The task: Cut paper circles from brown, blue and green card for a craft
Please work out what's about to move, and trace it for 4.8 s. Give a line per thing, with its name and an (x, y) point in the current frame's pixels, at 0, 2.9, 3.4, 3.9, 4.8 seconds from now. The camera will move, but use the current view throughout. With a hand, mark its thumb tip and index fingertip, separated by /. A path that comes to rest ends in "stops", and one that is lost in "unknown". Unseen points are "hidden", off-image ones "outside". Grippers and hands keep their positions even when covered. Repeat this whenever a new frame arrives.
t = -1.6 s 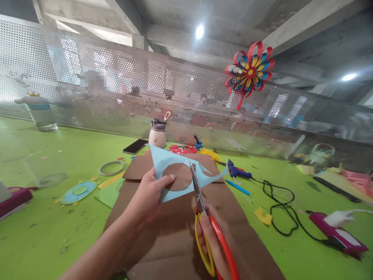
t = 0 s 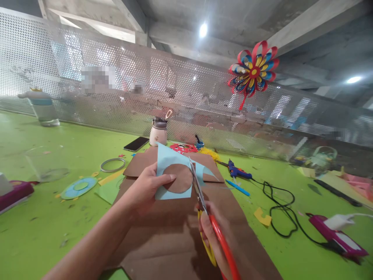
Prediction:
light blue card sheet: (181, 160) (179, 163) (179, 163) (179, 165) (180, 169)
brown card circle: (178, 178) (174, 180) (174, 180) (173, 182) (171, 185)
left hand: (179, 175)/(179, 167) (175, 176)/(176, 159) (175, 177)/(176, 160) (174, 179)/(177, 158) (173, 180)/(179, 161)

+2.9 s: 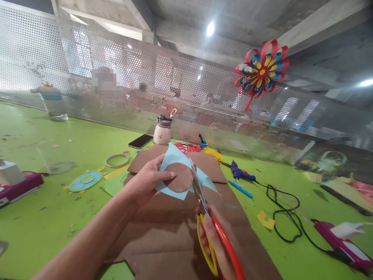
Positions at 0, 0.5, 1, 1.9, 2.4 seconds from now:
light blue card sheet: (184, 161) (183, 161) (184, 162) (185, 166) (194, 158)
brown card circle: (178, 177) (178, 177) (177, 180) (175, 183) (186, 169)
left hand: (179, 174)/(180, 157) (179, 174)/(181, 158) (179, 177)/(181, 156) (177, 178)/(183, 159) (179, 164)/(182, 158)

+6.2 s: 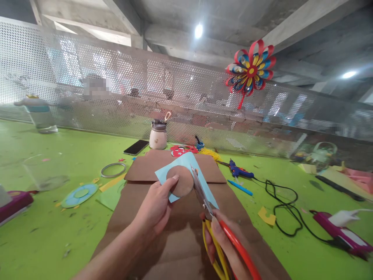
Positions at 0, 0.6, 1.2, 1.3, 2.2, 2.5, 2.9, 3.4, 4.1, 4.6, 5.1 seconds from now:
light blue card sheet: (188, 163) (187, 160) (188, 161) (188, 161) (190, 164) (190, 164) (188, 165) (190, 165) (192, 167) (193, 168) (195, 172)
right hand: (215, 217)/(199, 220) (214, 217)/(203, 219) (211, 221)/(202, 219) (210, 221)/(202, 220) (208, 220)/(199, 223) (210, 221)/(200, 223) (208, 222)/(201, 224) (211, 221)/(203, 223) (211, 221)/(202, 223) (212, 221)/(203, 223) (209, 227)/(202, 221)

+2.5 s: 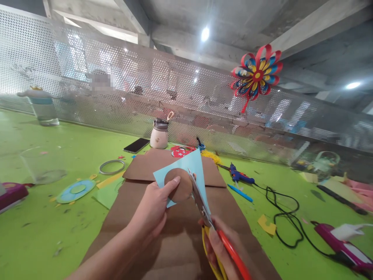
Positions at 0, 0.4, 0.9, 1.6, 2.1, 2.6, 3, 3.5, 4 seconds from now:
light blue card sheet: (191, 166) (189, 166) (191, 167) (194, 169) (194, 170) (197, 175) (198, 177) (191, 208) (191, 207)
left hand: (182, 176)/(185, 172) (182, 176)/(185, 175) (185, 178)/(190, 175) stops
right hand: (210, 228)/(199, 228) (207, 228)/(199, 229) (211, 228)/(201, 228) (211, 227)/(200, 228) (212, 228)/(201, 228) (208, 233)/(201, 226) (205, 240)/(199, 227) (206, 232)/(198, 227) (211, 225)/(198, 224)

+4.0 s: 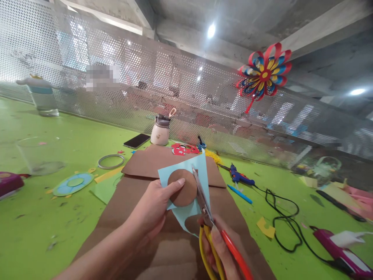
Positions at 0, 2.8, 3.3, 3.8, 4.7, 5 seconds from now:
red and yellow scissors: (210, 223) (219, 230) stops
light blue card sheet: (192, 207) (218, 199) stops
brown card circle: (182, 187) (182, 197) (182, 199) stops
left hand: (188, 179)/(192, 176) (191, 190)/(200, 190) (191, 194)/(199, 196) (190, 196)/(198, 199) (193, 197)/(198, 196) (192, 197)/(198, 195)
right hand: (212, 227)/(198, 224) (217, 233)/(203, 226) (220, 235)/(208, 236) (222, 236)/(209, 237) unknown

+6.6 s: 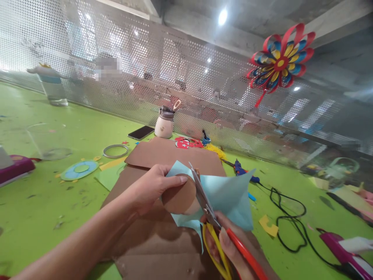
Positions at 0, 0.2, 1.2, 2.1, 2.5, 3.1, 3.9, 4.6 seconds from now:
red and yellow scissors: (216, 223) (216, 224) (214, 227) (214, 230) (214, 230) (214, 222) (207, 218) (206, 218)
light blue card sheet: (217, 196) (216, 196) (193, 213) (191, 218) (190, 218) (192, 212) (193, 206) (192, 205)
brown card circle: (179, 194) (179, 194) (173, 197) (172, 201) (171, 198) (176, 187) (177, 178) (178, 178)
left hand: (192, 179)/(195, 179) (194, 180)/(196, 180) (187, 182)/(186, 188) (186, 188)/(188, 190) (186, 186)/(186, 188) (185, 173)/(183, 173) (186, 171)/(185, 171) (186, 170)/(186, 173)
right hand: (220, 228)/(202, 225) (220, 227)/(201, 224) (217, 233)/(202, 232) (214, 235)/(201, 235) (214, 234)/(202, 235) (217, 222)/(204, 228) (214, 219)/(195, 222) (210, 217)/(194, 220)

